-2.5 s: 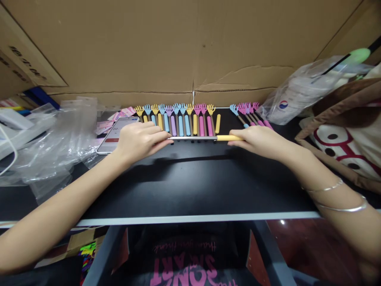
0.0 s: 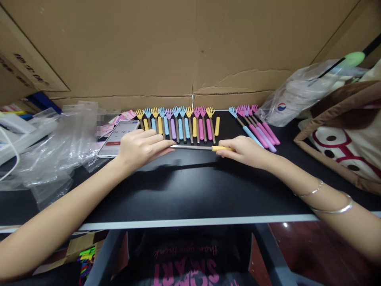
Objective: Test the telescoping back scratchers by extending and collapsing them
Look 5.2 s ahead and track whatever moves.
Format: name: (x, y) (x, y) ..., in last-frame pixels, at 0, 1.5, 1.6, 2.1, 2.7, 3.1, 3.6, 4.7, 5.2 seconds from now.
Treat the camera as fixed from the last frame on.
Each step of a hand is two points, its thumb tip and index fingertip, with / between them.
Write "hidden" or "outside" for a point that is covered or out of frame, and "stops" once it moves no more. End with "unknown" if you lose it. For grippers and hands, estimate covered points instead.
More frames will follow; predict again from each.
left hand: (174, 146)/(168, 145) (177, 149)/(173, 149) (177, 149)/(173, 149) (178, 151)/(173, 150) (180, 154)/(176, 156) (180, 152)/(176, 154) (180, 152)/(172, 152) (182, 156)/(177, 161) (176, 146)/(172, 146)
right hand: (215, 152)/(226, 157) (215, 150)/(223, 152) (215, 152)/(222, 155) (215, 154)/(221, 158) (215, 151)/(225, 150) (214, 152)/(225, 152) (212, 154)/(222, 159) (213, 154)/(225, 153) (221, 147)/(224, 149)

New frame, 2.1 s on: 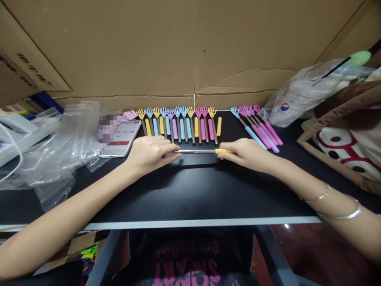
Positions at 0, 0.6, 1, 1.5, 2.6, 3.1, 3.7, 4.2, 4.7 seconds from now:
yellow telescoping back scratcher: (200, 151) (201, 150) (201, 150) (200, 152) (201, 153) (198, 146) (197, 143) (196, 146) (196, 147)
left hand: (180, 151)/(174, 150) (182, 154)/(178, 156) (182, 153)/(177, 154) (181, 153)/(174, 152) (183, 156)/(179, 161) (178, 147)/(174, 146) (176, 145)/(172, 141) (176, 146)/(171, 143) (177, 147)/(174, 145)
right hand: (217, 154)/(223, 158) (218, 152)/(227, 151) (217, 152)/(227, 152) (214, 154)/(224, 159) (215, 154)/(227, 154) (223, 147)/(226, 149) (226, 142)/(230, 144) (228, 144)/(231, 147) (224, 146)/(228, 151)

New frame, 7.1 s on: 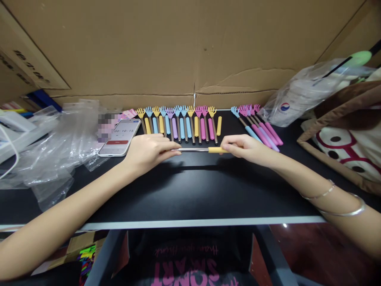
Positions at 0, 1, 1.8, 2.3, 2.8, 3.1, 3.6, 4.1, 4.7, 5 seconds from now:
yellow telescoping back scratcher: (198, 150) (201, 151) (208, 139) (200, 140) (201, 141) (199, 144) (199, 146) (198, 141) (195, 137) (195, 138)
left hand: (182, 152)/(177, 149) (183, 153)/(181, 153) (177, 145)/(176, 145) (174, 141)/(168, 143) (173, 139)/(167, 142) (172, 140)/(167, 141) (173, 141)/(169, 142) (174, 134)/(168, 137) (169, 128)/(165, 131) (169, 130)/(165, 132)
right hand: (220, 147)/(226, 154) (223, 146)/(227, 149) (236, 137)/(237, 135) (228, 140)/(231, 139) (228, 140)/(234, 139) (225, 142)/(233, 143) (223, 144)/(230, 147) (222, 136)/(229, 140) (226, 134)/(229, 137) (227, 136)/(226, 138)

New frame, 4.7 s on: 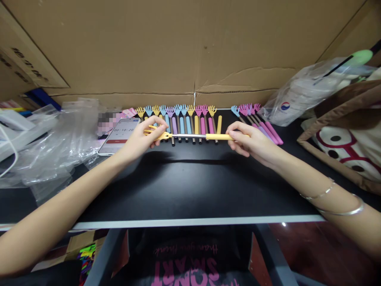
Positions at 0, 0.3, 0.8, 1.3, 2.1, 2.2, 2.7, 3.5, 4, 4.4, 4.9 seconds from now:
yellow telescoping back scratcher: (195, 136) (196, 137) (196, 138) (197, 135) (201, 146) (200, 147) (200, 153) stops
left hand: (169, 127)/(165, 130) (169, 129)/(165, 131) (167, 130)/(167, 133) (167, 125)/(164, 129) (177, 142)/(176, 146) (177, 144)/(176, 147) (177, 148)/(176, 151) (178, 151)/(178, 152) (176, 154)/(177, 153) (175, 152)/(177, 151) (180, 154)/(179, 152)
right hand: (227, 133)/(229, 136) (227, 135)/(227, 137) (227, 136)/(224, 138) (225, 136)/(226, 136) (227, 149)/(227, 146) (226, 150)/(226, 149) (224, 157)/(225, 155) (225, 154)/(224, 154) (225, 155)/(224, 155) (224, 155)/(223, 154) (222, 156)/(221, 156)

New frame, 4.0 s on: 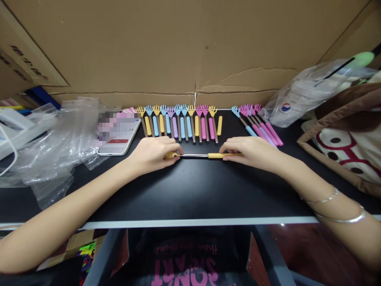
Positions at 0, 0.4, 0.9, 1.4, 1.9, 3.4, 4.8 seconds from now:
yellow telescoping back scratcher: (198, 156) (198, 153) (199, 155) (199, 153) (200, 153) (206, 140) (202, 130)
left hand: (176, 155)/(177, 154) (175, 153)/(177, 152) (180, 154)/(179, 152) (180, 153)/(178, 151) (181, 154)/(184, 151) (174, 142)/(164, 143) (110, 131)/(111, 130)
right hand: (225, 156)/(224, 155) (224, 155)/(223, 155) (222, 157)/(221, 156) (220, 156)/(219, 156) (218, 156)/(218, 155) (233, 140)/(235, 141) (291, 133)/(285, 130)

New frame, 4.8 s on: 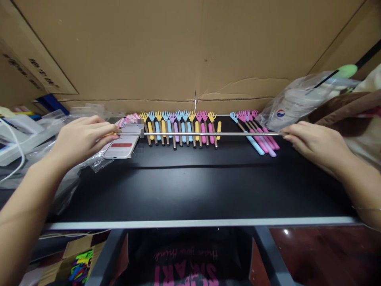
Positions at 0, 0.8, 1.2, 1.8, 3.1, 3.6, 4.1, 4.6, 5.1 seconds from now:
yellow telescoping back scratcher: (202, 134) (200, 133) (197, 127) (196, 118) (199, 124) (201, 128) (207, 141) (206, 141) (209, 145)
left hand: (117, 135)/(116, 134) (111, 133)/(109, 133) (97, 118)/(94, 114) (98, 108)/(103, 104) (110, 114)/(102, 116) (130, 131)/(121, 123) (151, 147)/(148, 139) (152, 147)/(150, 138) (161, 149)/(163, 145)
right hand: (285, 137)/(281, 135) (294, 140)/(292, 135) (301, 129)/(302, 127) (298, 112)/(303, 113) (296, 123)/(306, 120) (283, 127)/(283, 126) (264, 138)/(260, 140) (263, 139)/(255, 141) (257, 142)/(249, 143)

